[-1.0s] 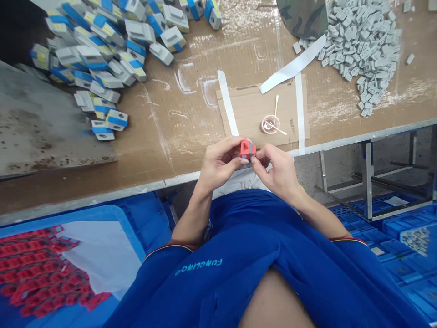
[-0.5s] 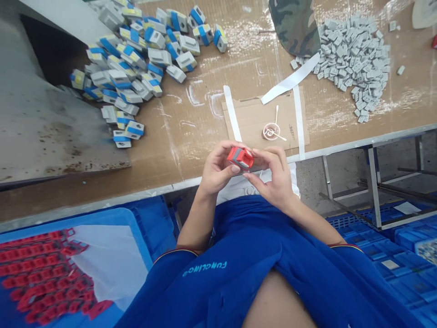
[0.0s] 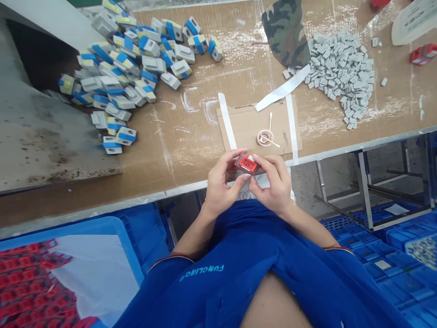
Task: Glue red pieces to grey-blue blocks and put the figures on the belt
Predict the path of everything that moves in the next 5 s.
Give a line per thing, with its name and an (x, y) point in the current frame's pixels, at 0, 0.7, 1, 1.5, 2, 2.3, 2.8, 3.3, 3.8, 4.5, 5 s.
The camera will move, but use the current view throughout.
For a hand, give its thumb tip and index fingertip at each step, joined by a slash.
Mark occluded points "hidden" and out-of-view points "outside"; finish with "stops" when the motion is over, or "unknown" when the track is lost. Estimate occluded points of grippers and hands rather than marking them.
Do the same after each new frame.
red and grey toy block: (249, 164) (252, 161) (251, 161) (248, 157) (244, 156) (247, 152) (241, 158) (241, 160) (247, 161) stops
white cotton swab: (272, 142) (272, 142) (272, 142) (272, 142) (272, 134) (272, 131) (272, 134) (275, 131) (280, 141) (260, 153) (259, 152)
left hand: (252, 177)/(244, 151) (258, 186)/(243, 151) (255, 175)/(247, 148) (253, 167)/(246, 146) (255, 172)/(244, 146) (255, 165)/(246, 141) (254, 176)/(240, 147) (253, 178)/(248, 145) (259, 172)/(252, 152) stops
right hand: (251, 173)/(250, 155) (253, 171)/(259, 157) (251, 174)/(259, 161) (274, 157)/(283, 143) (274, 137)/(267, 133) (270, 134)/(269, 133) (269, 134)/(271, 137) (277, 134)/(278, 133) (281, 140)/(288, 138) (259, 153)/(263, 152) (258, 152)/(261, 153)

